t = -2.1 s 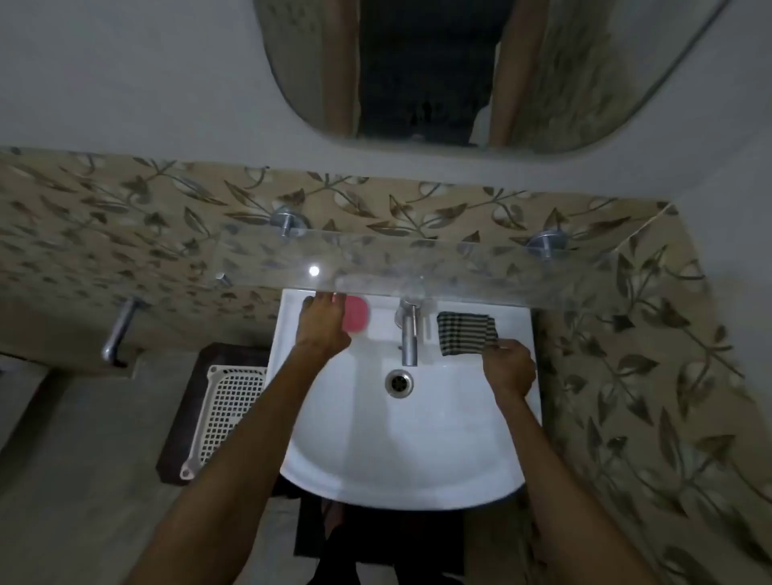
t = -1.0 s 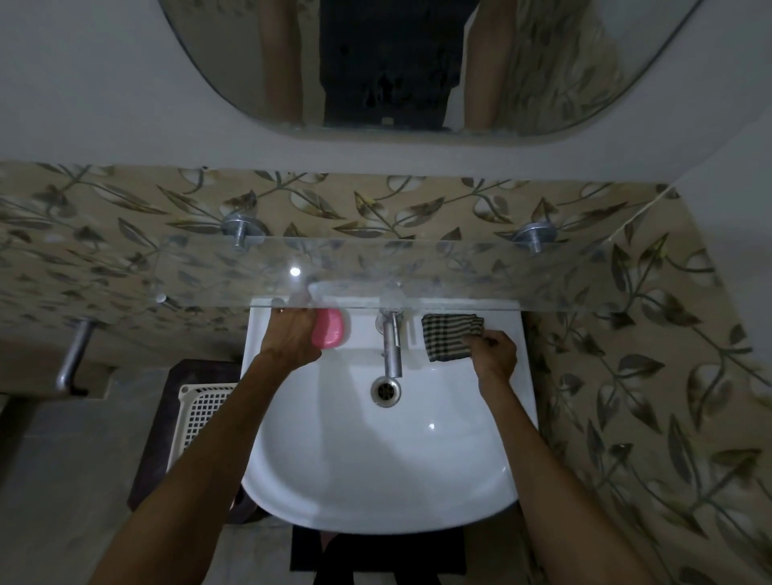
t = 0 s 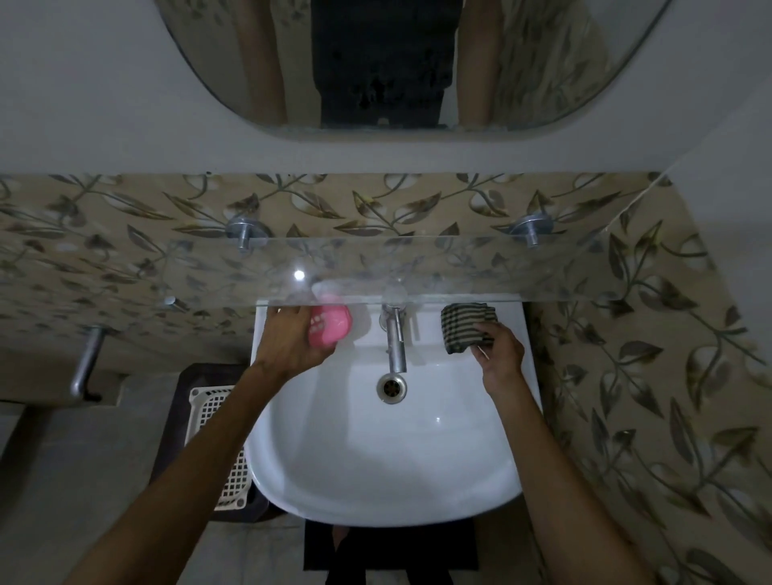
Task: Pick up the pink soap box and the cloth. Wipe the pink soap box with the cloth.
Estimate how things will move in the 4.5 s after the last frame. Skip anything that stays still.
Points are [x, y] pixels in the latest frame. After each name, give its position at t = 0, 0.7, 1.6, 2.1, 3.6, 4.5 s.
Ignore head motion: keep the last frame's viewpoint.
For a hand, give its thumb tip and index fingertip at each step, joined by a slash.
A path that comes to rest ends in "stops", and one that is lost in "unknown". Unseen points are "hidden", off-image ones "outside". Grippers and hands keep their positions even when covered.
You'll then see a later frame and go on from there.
pink soap box: [322, 326] [361, 369] [329, 384] [349, 354] [337, 341] [343, 323]
checkered cloth: [467, 327] [393, 367] [421, 369] [444, 397] [391, 460] [439, 433]
left hand: [334, 344]/[318, 301] [373, 347]/[397, 337] [343, 365]/[360, 344] [378, 333]/[382, 326] [396, 388]/[405, 340] [327, 338]/[357, 276]
right hand: [472, 328]/[477, 321] [389, 381]/[401, 335] [482, 322]/[457, 299] [464, 339]/[457, 310] [398, 350]/[388, 328] [386, 337]/[384, 323]

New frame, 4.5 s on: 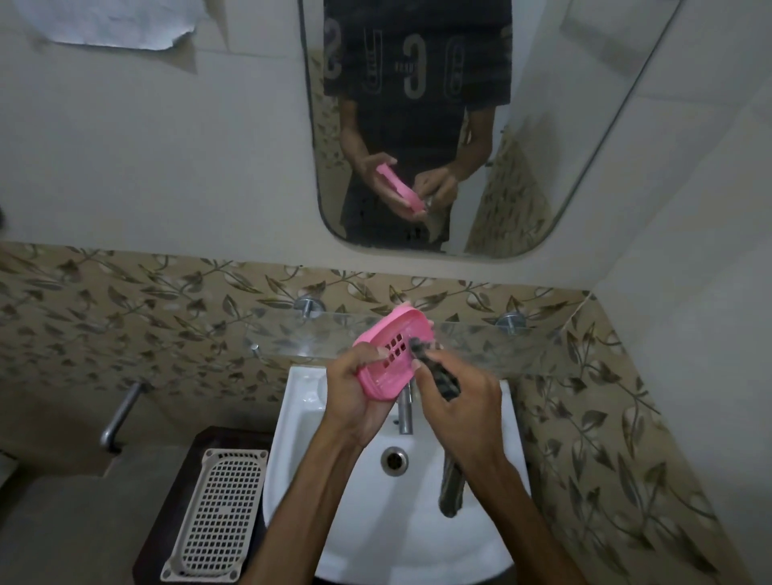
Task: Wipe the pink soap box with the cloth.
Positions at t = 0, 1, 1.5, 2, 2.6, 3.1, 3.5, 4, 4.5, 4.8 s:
pink soap box: [394, 352] [396, 348] [398, 347] [404, 346] [406, 352] [410, 345] [397, 335] [381, 348] [395, 349] [394, 350]
checkered cloth: [449, 416] [431, 377] [421, 396] [417, 399] [455, 415] [447, 427] [415, 450] [441, 395] [444, 384] [436, 437]
left hand: [387, 357]/[404, 326] [388, 352]/[404, 325] [390, 356]/[406, 328] [401, 348]/[405, 324] [395, 347]/[410, 327] [405, 356]/[416, 336] [406, 352]/[403, 332] [393, 326]/[411, 326] [404, 345]/[421, 314] [400, 355]/[421, 323]
right hand: [417, 365]/[416, 358] [412, 366]/[408, 351] [408, 377]/[403, 358] [403, 381]/[397, 363] [437, 361]/[430, 339] [429, 373]/[423, 357] [398, 392]/[396, 371] [421, 391]/[406, 369] [421, 379]/[421, 364] [412, 390]/[407, 380]

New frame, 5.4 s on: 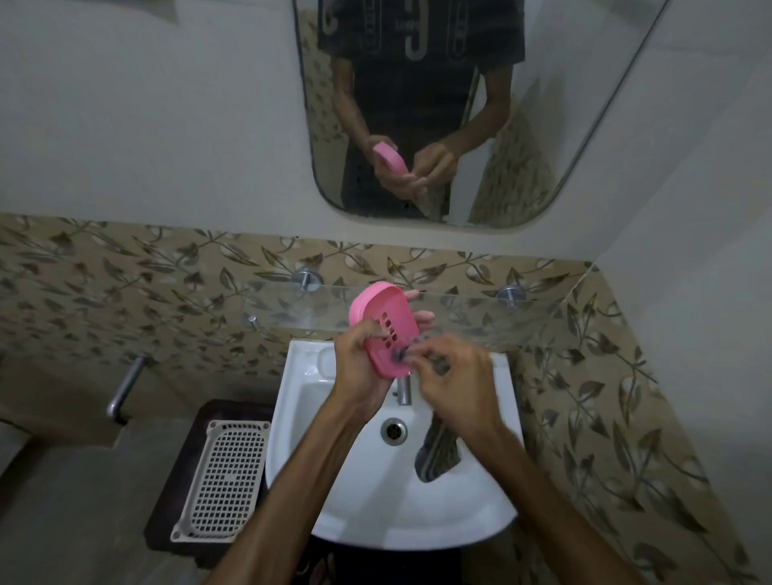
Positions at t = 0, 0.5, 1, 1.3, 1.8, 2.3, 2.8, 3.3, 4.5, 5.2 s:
pink soap box: [386, 327] [388, 331] [387, 331] [401, 344] [396, 333] [400, 320] [400, 323] [393, 323] [405, 328] [403, 332]
checkered cloth: [437, 428] [436, 419] [414, 435] [425, 420] [435, 409] [441, 388] [443, 397] [442, 391] [422, 384] [428, 370]
left hand: [393, 333]/[417, 299] [394, 342]/[419, 302] [398, 349]/[412, 304] [407, 339]/[425, 315] [393, 345]/[424, 293] [394, 327]/[418, 283] [392, 328]/[420, 289] [385, 329]/[411, 292] [380, 298]/[411, 299] [380, 310]/[414, 300]
right hand: [408, 362]/[404, 354] [413, 362]/[410, 352] [410, 366]/[405, 359] [427, 367]/[423, 359] [421, 352]/[423, 341] [420, 338]/[422, 332] [415, 342]/[416, 334] [417, 342]/[416, 335] [397, 353]/[397, 346] [406, 354]/[409, 349]

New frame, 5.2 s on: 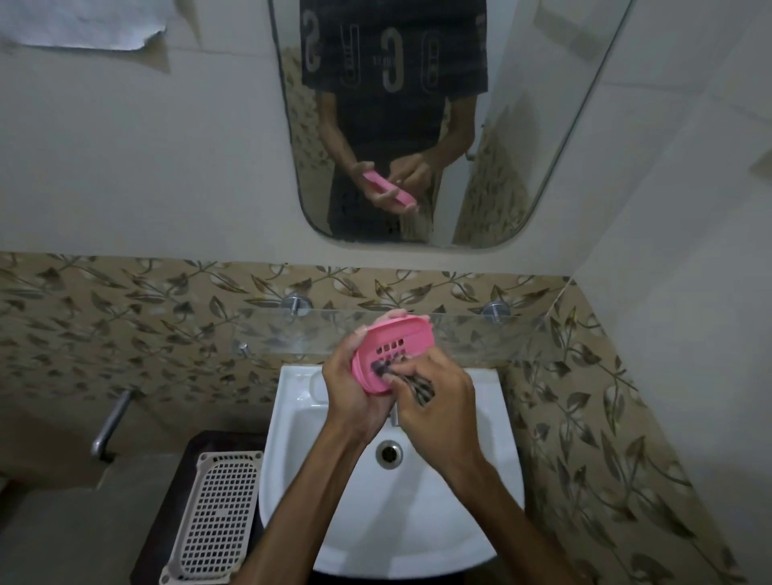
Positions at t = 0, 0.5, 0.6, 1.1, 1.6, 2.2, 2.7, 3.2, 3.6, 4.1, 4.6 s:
pink soap box: [392, 350] [389, 348] [393, 348] [394, 352] [402, 353] [407, 356] [402, 353] [394, 333] [383, 322] [391, 315] [402, 312]
checkered cloth: [417, 386] [438, 360] [434, 333] [428, 450] [421, 435] [445, 409] [427, 443] [444, 396] [416, 400] [422, 370] [442, 381]
left hand: [369, 329]/[401, 318] [372, 324]/[401, 312] [375, 326]/[400, 310] [374, 332]/[404, 313] [384, 333]/[418, 316] [402, 340]/[417, 317] [391, 338]/[405, 310] [392, 341]/[419, 323] [377, 334]/[413, 301] [386, 332]/[421, 299] [398, 330]/[431, 294]
right hand: [396, 371]/[398, 366] [416, 326]/[416, 321] [426, 324]/[426, 320] [419, 358]/[422, 358] [419, 346]/[422, 340] [413, 378]/[414, 376] [416, 371]/[412, 367] [411, 345]/[409, 338] [397, 358]/[399, 352] [400, 355]/[404, 349] [411, 353]/[417, 352]

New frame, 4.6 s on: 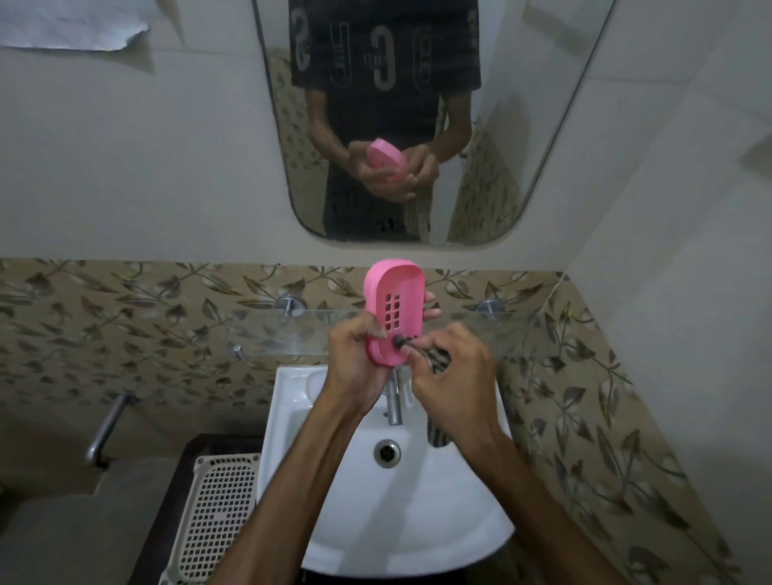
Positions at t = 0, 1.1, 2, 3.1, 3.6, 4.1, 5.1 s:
pink soap box: [394, 311] [390, 326] [388, 339] [397, 338] [398, 340] [406, 339] [394, 332]
checkered cloth: [437, 380] [441, 422] [427, 400] [458, 400] [457, 394] [457, 409] [432, 401]
left hand: [391, 330]/[424, 293] [388, 316]/[418, 304] [381, 323]/[405, 301] [393, 330]/[421, 317] [392, 327]/[426, 296] [405, 329]/[432, 300] [377, 319]/[418, 293]
right hand: [405, 352]/[411, 351] [417, 354]/[422, 340] [396, 381]/[400, 382] [425, 363]/[420, 357] [424, 350]/[426, 346] [434, 349]/[436, 347] [419, 333]/[421, 325]

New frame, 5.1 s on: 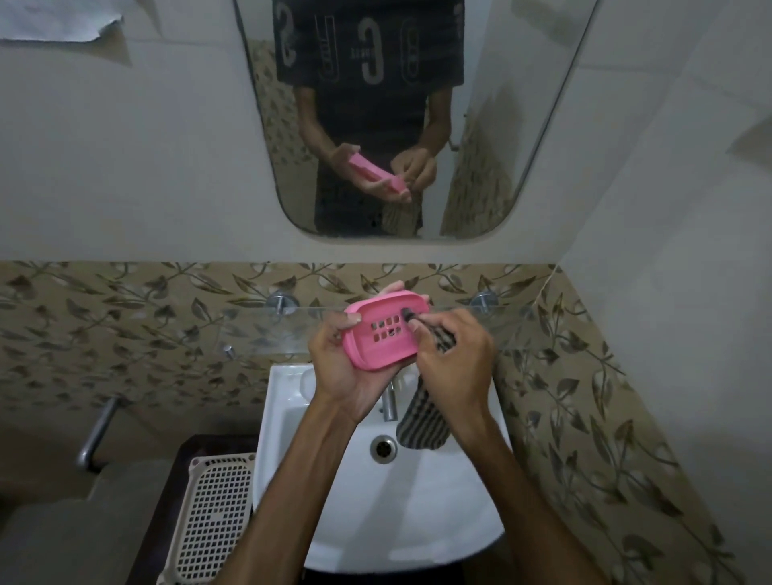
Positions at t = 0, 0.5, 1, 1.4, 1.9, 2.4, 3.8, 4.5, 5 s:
pink soap box: [386, 329] [388, 336] [389, 331] [386, 336] [389, 330] [378, 330] [379, 348] [387, 359] [396, 374]
checkered cloth: [426, 398] [426, 392] [397, 352] [431, 342] [402, 399] [416, 431] [420, 361] [405, 397] [431, 430]
left hand: [368, 317]/[411, 289] [376, 322]/[408, 296] [370, 317]/[409, 301] [367, 321]/[395, 297] [353, 312]/[395, 305] [343, 305]/[392, 302] [351, 324]/[384, 308] [380, 326]/[399, 316] [407, 403]/[411, 322]
right hand: [412, 330]/[414, 322] [414, 328]/[418, 325] [374, 339]/[369, 331] [419, 337]/[424, 344] [365, 345]/[361, 337] [369, 349]/[368, 335] [399, 341]/[401, 332] [403, 349]/[405, 335] [407, 346]/[406, 337]

